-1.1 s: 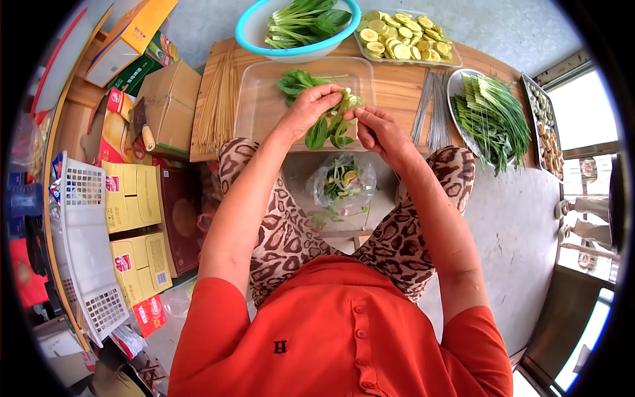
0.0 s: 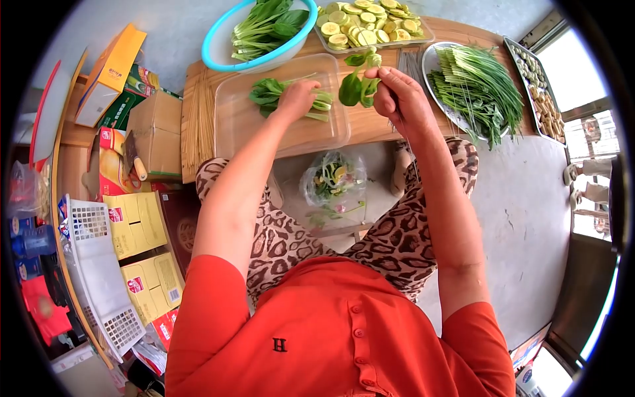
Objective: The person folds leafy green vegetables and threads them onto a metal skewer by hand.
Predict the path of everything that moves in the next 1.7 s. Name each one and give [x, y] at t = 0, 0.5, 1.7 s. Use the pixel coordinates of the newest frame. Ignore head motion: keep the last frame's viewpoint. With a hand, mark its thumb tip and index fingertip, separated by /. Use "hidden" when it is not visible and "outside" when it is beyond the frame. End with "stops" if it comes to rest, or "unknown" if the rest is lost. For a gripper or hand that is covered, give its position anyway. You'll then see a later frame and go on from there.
leafy green vegetable with pale stalks: [278, 97] [276, 101] [263, 109]
left hand: [313, 95]/[318, 87] [316, 98]/[316, 93] [238, 75]/[241, 72]

